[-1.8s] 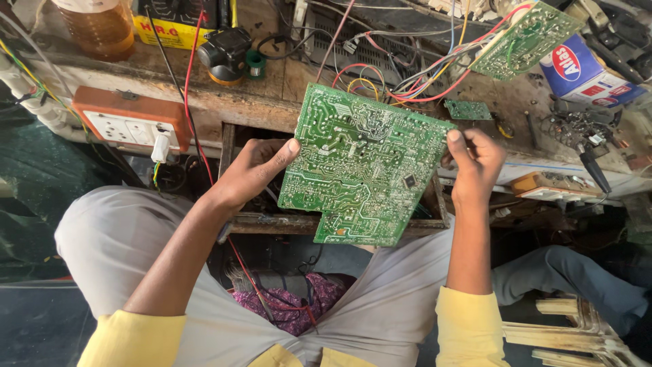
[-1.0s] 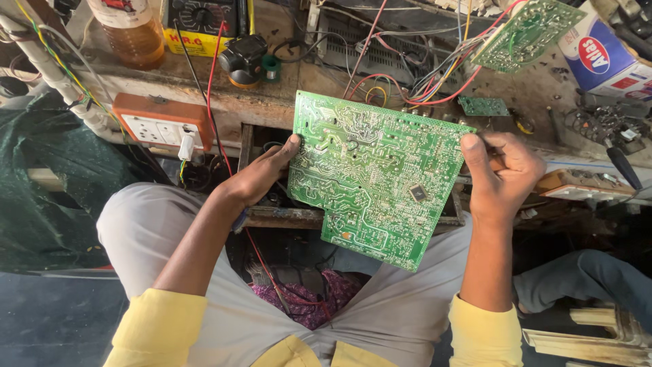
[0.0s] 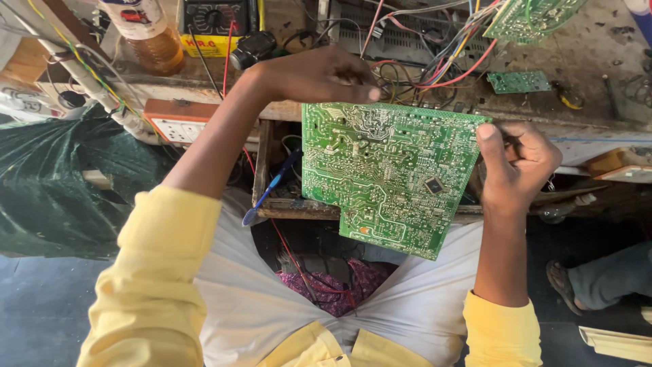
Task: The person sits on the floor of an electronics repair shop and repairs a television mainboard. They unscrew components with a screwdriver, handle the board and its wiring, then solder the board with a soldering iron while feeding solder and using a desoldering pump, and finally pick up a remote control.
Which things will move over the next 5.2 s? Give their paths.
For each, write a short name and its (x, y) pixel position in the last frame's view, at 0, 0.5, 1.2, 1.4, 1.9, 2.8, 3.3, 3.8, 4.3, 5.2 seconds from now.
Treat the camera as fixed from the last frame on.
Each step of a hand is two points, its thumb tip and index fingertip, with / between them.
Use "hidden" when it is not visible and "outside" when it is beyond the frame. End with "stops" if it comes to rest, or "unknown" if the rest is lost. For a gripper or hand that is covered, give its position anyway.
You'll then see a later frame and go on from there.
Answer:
left hand: (375, 99)/(373, 85) (389, 107)/(374, 94) (401, 109)/(384, 93) (395, 109)/(383, 98) (382, 107)/(393, 95) (370, 104)/(383, 96) (383, 109)/(389, 86) (375, 116)/(382, 52) (366, 117)/(378, 92) (382, 132)/(387, 107)
right hand: (486, 128)/(487, 134) (488, 129)/(490, 138) (495, 129)/(492, 135) (499, 127)/(497, 135) (499, 129)/(497, 135) (503, 127)/(505, 134) (506, 131)/(503, 142) (517, 153)/(512, 160) (513, 171)/(511, 176) (512, 174)/(508, 179)

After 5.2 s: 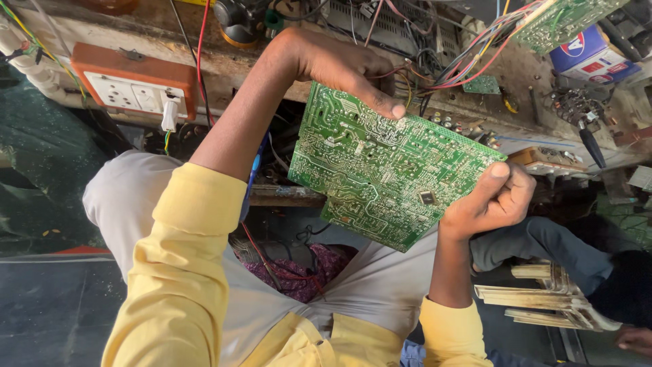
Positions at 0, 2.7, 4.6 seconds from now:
large green TV mainboard: (389, 168) (422, 129) (415, 130)
green solder wire spool: (273, 21) hidden (377, 45)
left hand: (394, 120)/(382, 93) (258, 30)/(273, 7) (393, 75)/(382, 58)
right hand: (503, 168)/(492, 171) (498, 113)/(494, 110) unknown

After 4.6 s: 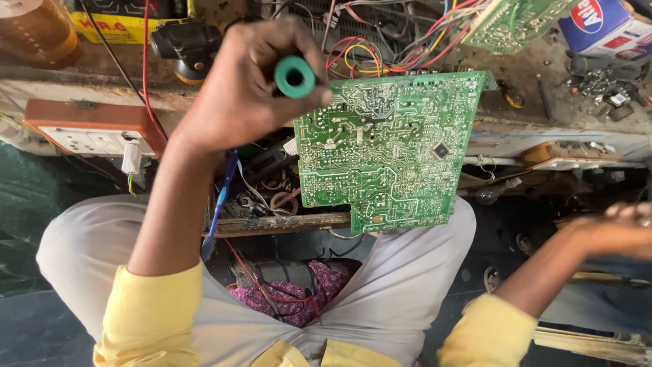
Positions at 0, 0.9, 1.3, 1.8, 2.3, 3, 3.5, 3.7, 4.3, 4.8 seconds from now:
green solder wire spool: (294, 77) (373, 200) (317, 141) (305, 87) (314, 104) (321, 110) (320, 110) (322, 110) (327, 110) (330, 113)
black-handled soldering iron: hidden (435, 191) (464, 180) (465, 170) (454, 166) (447, 164) (445, 164) (442, 166) (430, 176) (424, 180)
left hand: (333, 102)/(315, 86) (390, 225)/(382, 202) (349, 150)/(342, 137) (328, 98)/(324, 83) (324, 107)/(323, 94) (325, 113)/(324, 100) (325, 111)/(324, 101) (324, 112)/(325, 102) (323, 116)/(328, 101) (324, 118)/(330, 104)

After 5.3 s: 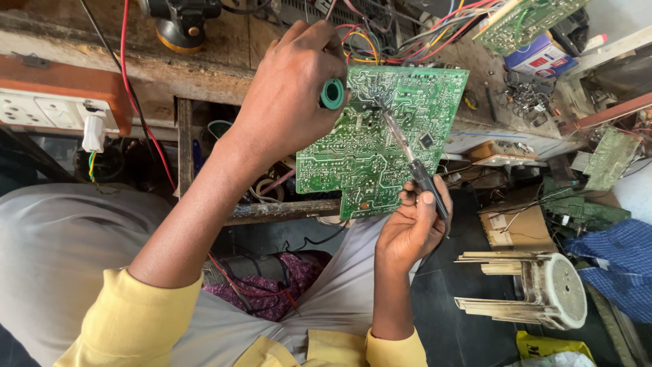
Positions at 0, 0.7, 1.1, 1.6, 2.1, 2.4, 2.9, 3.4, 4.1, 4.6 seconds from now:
green solder wire spool: (332, 93) (340, 102) stops
left hand: (337, 94)/(335, 84) (340, 105)/(342, 94) (339, 106)/(343, 94) stops

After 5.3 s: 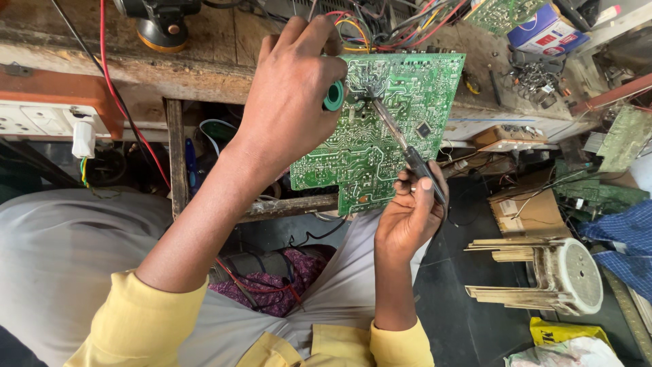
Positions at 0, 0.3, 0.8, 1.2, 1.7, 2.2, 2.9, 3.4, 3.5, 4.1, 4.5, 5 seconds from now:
green solder wire spool: (333, 95) (326, 89) (342, 102) (345, 104) (345, 104) (345, 104) (335, 94) (338, 78) (339, 77) (346, 86) stops
black-handled soldering iron: (412, 155) (412, 156) (417, 155) (414, 153) (414, 155) (414, 154) (431, 152) (455, 136) (455, 134) (441, 130) stops
left hand: (325, 100)/(331, 87) (329, 90)/(329, 80) (333, 105)/(339, 91) (334, 110)/(340, 94) (333, 109)/(340, 95) (334, 109)/(341, 93) (332, 96)/(337, 82) (331, 85)/(335, 54) (329, 91)/(339, 54) (328, 90)/(338, 72) (320, 87)/(333, 68) (320, 87)/(334, 71)
right hand: (428, 182)/(433, 163) (429, 182)/(435, 164) (432, 182)/(438, 164) (429, 181)/(436, 163) (427, 181)/(435, 163) (428, 181)/(436, 163) (448, 176)/(451, 157) (480, 157)/(477, 140) (481, 155)/(478, 138) (469, 146)/(466, 132) stops

